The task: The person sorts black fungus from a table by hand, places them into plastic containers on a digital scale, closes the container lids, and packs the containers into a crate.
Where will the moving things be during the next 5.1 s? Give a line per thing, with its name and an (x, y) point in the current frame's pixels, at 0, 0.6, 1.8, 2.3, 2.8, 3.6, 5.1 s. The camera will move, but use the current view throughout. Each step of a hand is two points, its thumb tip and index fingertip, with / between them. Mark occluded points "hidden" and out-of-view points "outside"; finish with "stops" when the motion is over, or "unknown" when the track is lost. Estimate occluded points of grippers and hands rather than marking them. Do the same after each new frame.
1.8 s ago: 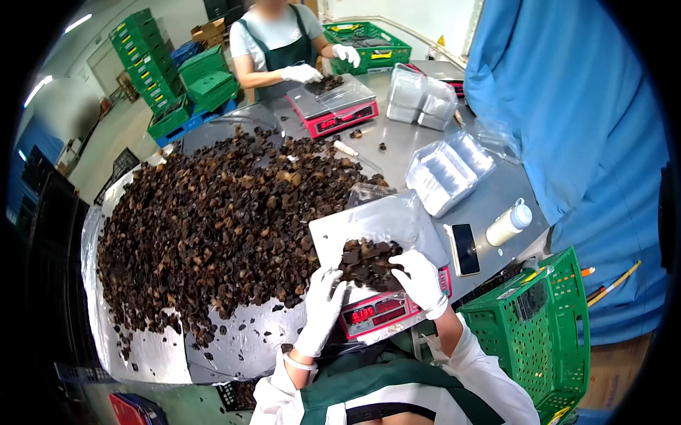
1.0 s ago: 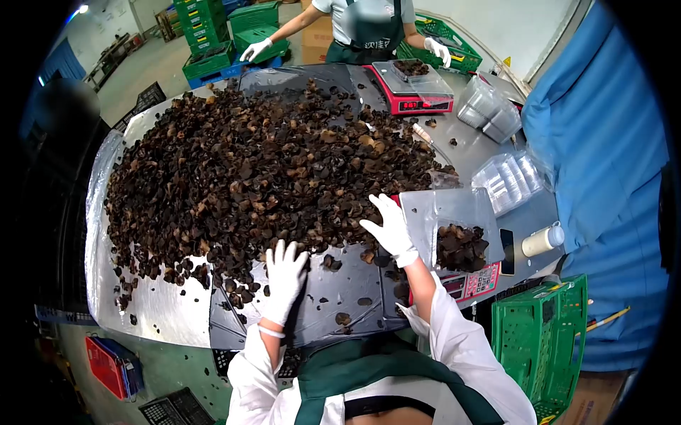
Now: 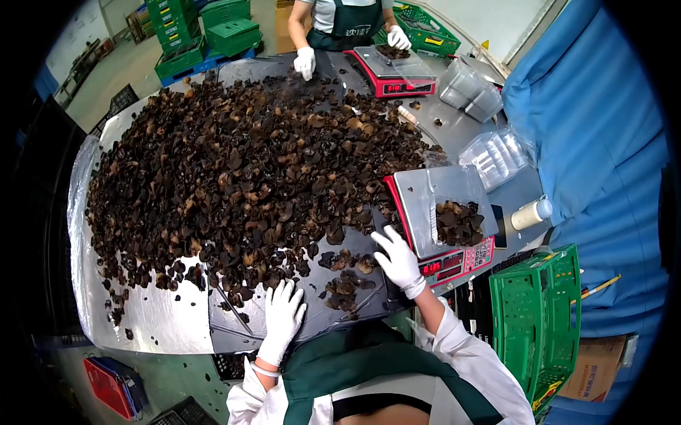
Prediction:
handful of black fungus: (349, 261) (366, 266) (338, 260) (333, 260) (342, 254) (417, 249) hidden
handful of black fungus: (343, 291) (349, 291) (339, 301) (339, 301) (340, 303) (386, 254) hidden
left hand: (304, 306)/(300, 292) (343, 291)/(338, 279) (286, 297)/(284, 285) (280, 285)/(281, 282) (329, 313)/(333, 296) (371, 239)/(380, 236) (431, 239)/(427, 235)
right hand: (378, 255)/(376, 234) (368, 272)/(369, 256) (348, 280)/(357, 276) (332, 287)/(331, 278) (337, 257)/(334, 248) (439, 229)/(412, 226) (497, 226)/(496, 216)

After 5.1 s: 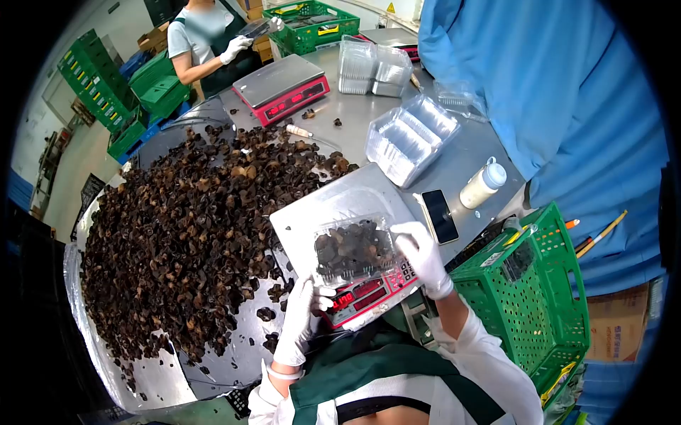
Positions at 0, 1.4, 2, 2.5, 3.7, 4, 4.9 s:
clear plastic clamshell container: (354, 248) (552, 291) hidden hidden hidden hidden (505, 324)
clear plastic clamshell container: hidden hidden hidden (413, 114) (333, 238) stops
handful of black fungus: hidden hidden (287, 323) (287, 323) (287, 331) (284, 315) (337, 248)
left hand: (310, 282)/(316, 273) (346, 263)/(351, 252) (337, 322)/(339, 313) (262, 372)/(258, 367) (272, 334)/(266, 321) (269, 326)/(266, 315) (291, 254)/(288, 234)
right hand: (397, 242)/(396, 227) (566, 292)/(578, 285) (427, 148)/(431, 144) (413, 127)/(425, 133) (279, 347)/(269, 323) (277, 326)/(274, 313) (341, 226)/(330, 229)

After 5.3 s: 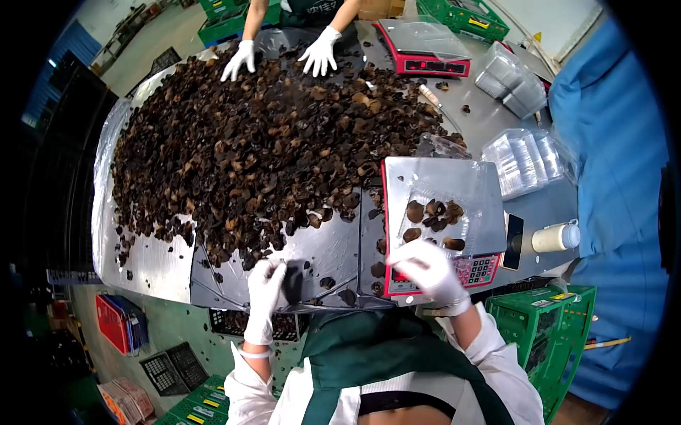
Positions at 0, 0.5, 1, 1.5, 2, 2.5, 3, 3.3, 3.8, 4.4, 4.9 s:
left hand: (286, 268)/(284, 266) (313, 308)/(314, 302) (252, 324)/(249, 310) (262, 262)/(258, 243) (235, 191)/(212, 166) (225, 164)/(208, 154) (247, 175)/(236, 158) (282, 202)/(278, 183) (294, 294)/(301, 281) (272, 285)/(264, 265) (278, 284)/(273, 270)
right hand: (399, 265)/(396, 264) (332, 289)/(313, 279) (313, 269)/(300, 260) (424, 243)/(424, 229) (274, 180)/(294, 128) (235, 167)/(230, 123) (258, 179)/(250, 155) (293, 204)/(285, 185) (333, 290)/(323, 270) (337, 268)/(330, 252) (333, 277)/(333, 262)

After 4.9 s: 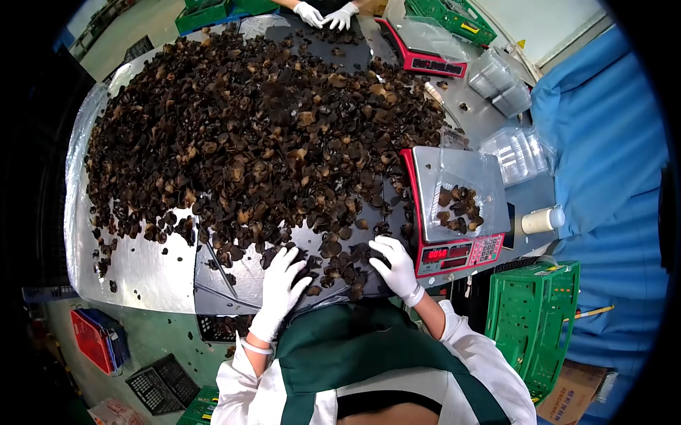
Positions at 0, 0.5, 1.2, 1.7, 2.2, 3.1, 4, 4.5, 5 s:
handful of black fungus: hidden hidden hidden hidden (335, 269) (367, 246) (496, 204) hidden hidden
handful of black fungus: hidden hidden hidden hidden (306, 271) (296, 257) (455, 198) (475, 193) (475, 196)
left hand: (308, 279)/(303, 263) (325, 289)/(325, 270) (349, 312)/(348, 299) (278, 305)/(276, 297) (310, 287)/(301, 256) (279, 249)/(293, 234) (438, 169)/(458, 171) (461, 177)/(471, 176) (470, 178)/(476, 172)
right hand: (369, 264)/(369, 249) (366, 272)/(367, 268) (358, 305)/(356, 302) (378, 278)/(384, 251) (335, 286)/(322, 248) (377, 234)/(360, 223) (498, 195)/(495, 186) (481, 200)/(483, 188) (506, 200)/(502, 193)

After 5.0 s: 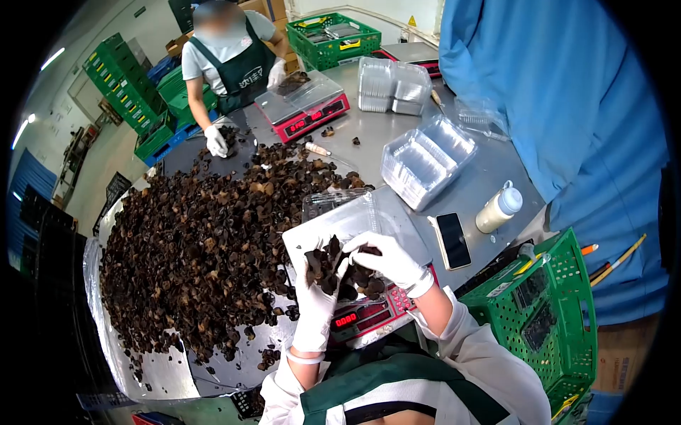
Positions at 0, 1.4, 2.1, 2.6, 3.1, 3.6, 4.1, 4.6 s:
handful of black fungus: hidden hidden hidden hidden (278, 327) (271, 321) (280, 339) (293, 329)
handful of black fungus: hidden hidden hidden hidden (236, 338) (242, 336) (253, 345) (241, 334)
left hand: (302, 258)/(318, 242) (235, 379)/(242, 378) (259, 366)/(255, 362) (226, 367)/(229, 363) (233, 348)/(228, 333) (245, 346)/(243, 336) (260, 349)/(245, 329) (229, 329)/(239, 324)
right hand: (353, 260)/(346, 254) (297, 325)/(287, 321) (271, 340)/(263, 339) (253, 320)/(246, 299) (274, 328)/(269, 319) (270, 322)/(266, 314) (282, 353)/(266, 327) (285, 318)/(277, 315)

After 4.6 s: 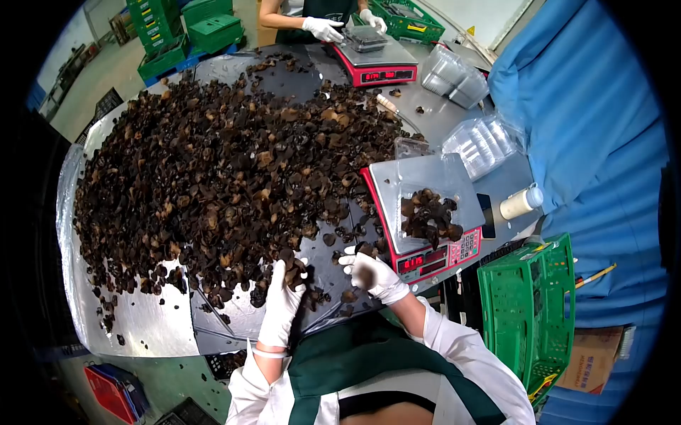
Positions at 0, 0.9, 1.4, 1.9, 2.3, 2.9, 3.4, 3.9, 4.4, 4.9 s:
clear plastic clamshell container: (427, 205) (427, 205) (432, 203) (431, 203) (431, 203) (431, 203) (431, 203) (439, 212) (481, 209) (555, 329)
handful of black fungus: (364, 267) (459, 207) hidden hidden hidden hidden hidden hidden hidden hidden
handful of black fungus: (294, 271) (429, 212) hidden hidden hidden hidden hidden hidden hidden hidden
left hand: (279, 263)/(291, 258) (421, 207)/(423, 199) (438, 239)/(438, 220) (418, 205)/(418, 198) (366, 223)/(366, 217) (378, 224)/(379, 218) (368, 224)/(369, 218) (394, 219)/(391, 214) (457, 225)/(455, 211) (536, 286)/(540, 281)
right hand: (360, 253)/(346, 250) (470, 204)/(468, 187) (458, 239)/(465, 214) (458, 222)/(463, 206) (498, 189)/(499, 183) (479, 211)/(475, 210) (487, 197)/(486, 199) (476, 206)/(473, 201) (505, 238)/(502, 239) (571, 335)/(568, 337)

